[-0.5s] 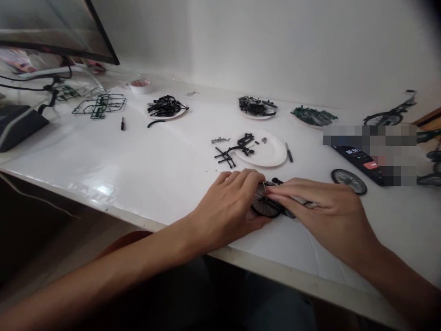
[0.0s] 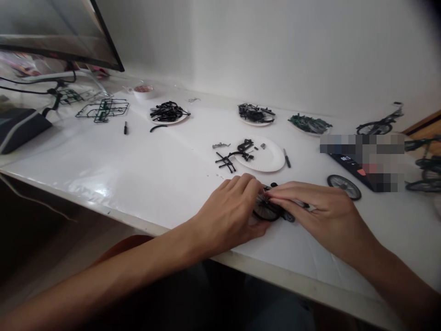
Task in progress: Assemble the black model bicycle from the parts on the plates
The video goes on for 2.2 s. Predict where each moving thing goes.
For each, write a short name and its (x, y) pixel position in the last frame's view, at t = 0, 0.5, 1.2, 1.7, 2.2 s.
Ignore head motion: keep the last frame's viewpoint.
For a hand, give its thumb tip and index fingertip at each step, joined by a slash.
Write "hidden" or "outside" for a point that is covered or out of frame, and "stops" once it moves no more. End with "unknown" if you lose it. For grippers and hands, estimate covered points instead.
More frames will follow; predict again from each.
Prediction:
small silver metal tool: (302, 204) (303, 207) (299, 209) (324, 196) (353, 181)
left hand: (267, 222)/(263, 199) (257, 211)/(252, 213) (256, 213)/(251, 219) (252, 205)/(256, 206) (243, 200)/(253, 189)
right hand: (278, 199)/(270, 197) (275, 199)/(268, 196) (272, 200)/(267, 200) (275, 203)/(263, 198) (314, 174)/(303, 164)

